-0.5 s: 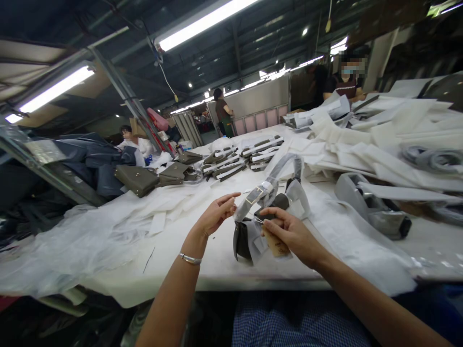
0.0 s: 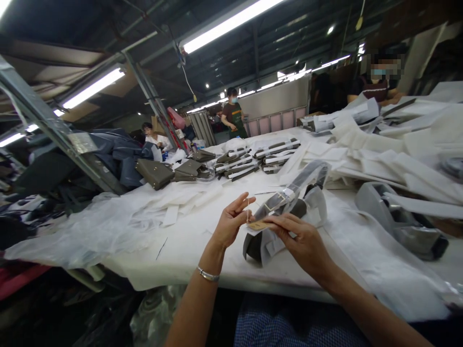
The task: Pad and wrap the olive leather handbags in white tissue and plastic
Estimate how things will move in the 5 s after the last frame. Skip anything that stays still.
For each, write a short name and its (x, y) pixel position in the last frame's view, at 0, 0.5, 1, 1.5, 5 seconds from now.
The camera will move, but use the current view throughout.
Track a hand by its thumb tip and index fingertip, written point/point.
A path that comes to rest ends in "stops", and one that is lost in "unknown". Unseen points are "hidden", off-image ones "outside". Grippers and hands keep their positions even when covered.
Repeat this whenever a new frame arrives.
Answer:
olive handbag wrapped with padding and coiled strap: (286, 214) (286, 214) (278, 225) (284, 219) hidden
brown hang tag with string: (262, 227) (260, 214) (232, 241) (252, 157) (252, 157)
olive leather handbag with gold clasp: (190, 171) (190, 171) (190, 171) (190, 171) (228, 158)
left hand: (251, 213)/(248, 195) (254, 217)/(249, 195) (236, 242)/(224, 225) (256, 263)/(256, 249) (204, 136)/(210, 132)
right hand: (272, 227)/(263, 220) (270, 218)/(266, 220) (273, 211)/(273, 189) (292, 212)/(287, 196) unknown

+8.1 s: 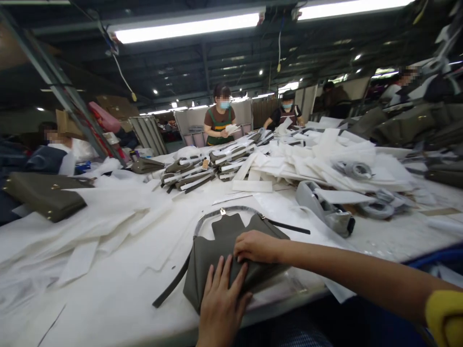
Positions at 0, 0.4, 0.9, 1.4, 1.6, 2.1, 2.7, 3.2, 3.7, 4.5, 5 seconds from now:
olive leather handbag with gold clasp: (235, 258) (241, 259) (250, 256) (242, 256) (249, 256) (235, 254) (236, 261) (237, 251) (237, 251) (237, 251) (244, 260)
white tissue sheet: hidden hidden hidden (168, 239) (167, 234) (235, 241) (237, 255) (234, 251) (240, 250) (241, 253) (247, 271)
left hand: (244, 288)/(246, 264) (242, 286)/(245, 264) (251, 293)/(244, 263) (249, 293)/(243, 262) (249, 294)/(243, 263) (249, 292)/(245, 266) (248, 290)/(244, 271) (254, 292)/(250, 302) (235, 256)/(234, 237) (241, 265)/(239, 244) (239, 273)/(238, 245)
right hand: (239, 260)/(237, 261) (253, 191)/(252, 188) (209, 215)/(204, 215) (175, 230)/(176, 234) (180, 216)/(174, 217) (260, 258)/(251, 260) (245, 269)/(229, 253) (245, 266)/(230, 249) (248, 262)/(237, 251) (251, 263)/(236, 245) (254, 268)/(238, 242)

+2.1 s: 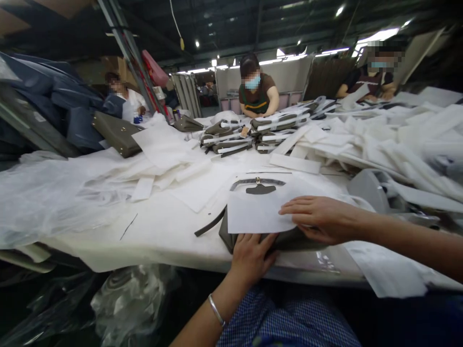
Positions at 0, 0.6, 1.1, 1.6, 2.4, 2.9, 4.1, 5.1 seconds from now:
olive leather handbag with gold clasp: (264, 220) (264, 225) (267, 218) (267, 218) (267, 218) (273, 227) (268, 221) (271, 228)
white tissue sheet: (264, 209) (265, 221) (264, 218) (270, 218) (269, 219) (273, 229) (269, 220) (276, 231)
left hand: (277, 252)/(277, 232) (276, 251)/(275, 235) (292, 253)/(284, 259) (268, 221)/(270, 204) (273, 229)/(272, 212) (270, 235)/(272, 213) (261, 206)/(256, 199) (274, 226)/(271, 212)
right hand: (300, 228)/(288, 228) (278, 234)/(263, 217) (277, 232)/(264, 213) (282, 229)/(271, 218) (283, 231)/(269, 212) (286, 235)/(273, 210) (282, 209)/(276, 194) (274, 210)/(280, 207)

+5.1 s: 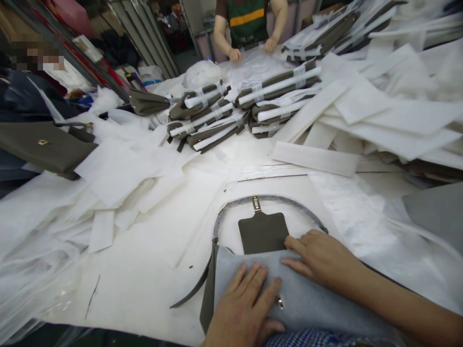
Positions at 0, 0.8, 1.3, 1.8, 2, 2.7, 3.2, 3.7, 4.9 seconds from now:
olive leather handbag with gold clasp: (279, 284) (278, 276) (273, 281) (276, 282) (277, 282) (280, 283) (278, 280) (277, 280) (267, 282)
white tissue sheet: (286, 289) (305, 328) (294, 346) outside stops
left hand: (284, 327)/(278, 282) (285, 346)/(281, 293) outside/(276, 306) unknown
right hand: (283, 259)/(291, 249) (272, 246)/(259, 234) (300, 315)/(276, 317) unknown

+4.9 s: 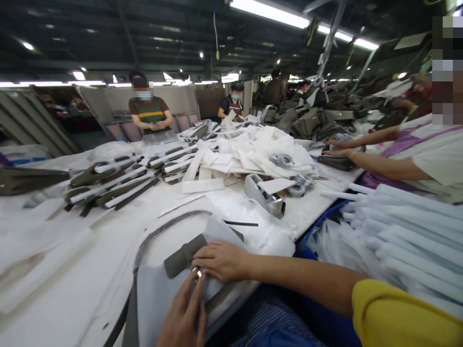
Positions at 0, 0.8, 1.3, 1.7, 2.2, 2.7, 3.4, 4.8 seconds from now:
olive leather handbag with gold clasp: (190, 275) (195, 268) (192, 271) (192, 271) (192, 271) (192, 271) (195, 266) (191, 272)
flat white foam strip: (277, 185) (276, 172) (201, 258) (182, 273) (195, 275) (192, 275) (200, 264) (188, 277)
left hand: (198, 303)/(204, 276) (202, 308)/(208, 274) (205, 308)/(207, 275) (205, 307)/(206, 280) (199, 316)/(207, 295) (199, 318)/(207, 302) (212, 292)/(204, 265) (194, 290)/(202, 262)
right hand: (202, 276)/(191, 267) (278, 178)/(275, 173) (211, 268)/(196, 253) (194, 283)/(176, 276) (199, 291)/(182, 286) (195, 298)/(178, 293) (265, 276)/(253, 271) unknown

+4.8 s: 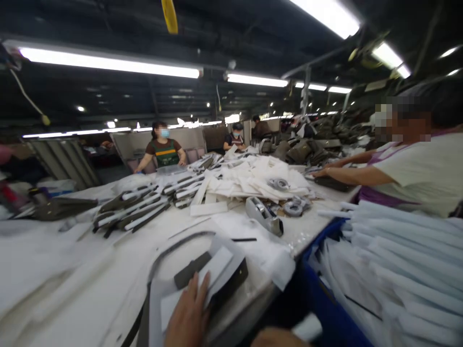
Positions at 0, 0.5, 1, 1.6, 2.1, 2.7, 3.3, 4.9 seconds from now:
olive leather handbag with gold clasp: (199, 287) (201, 280) (201, 283) (201, 283) (202, 285) (199, 284) (190, 284) (186, 277)
flat white foam strip: (197, 287) (201, 277) (202, 278) (201, 280) (203, 279) (197, 281) (187, 280) (179, 273)
left hand: (201, 300)/(209, 272) (200, 306)/(206, 270) (201, 315)/(208, 275) (216, 299)/(215, 273) (214, 296)/(217, 270) (209, 300)/(212, 272) (199, 304)/(203, 270) (190, 296)/(194, 262)

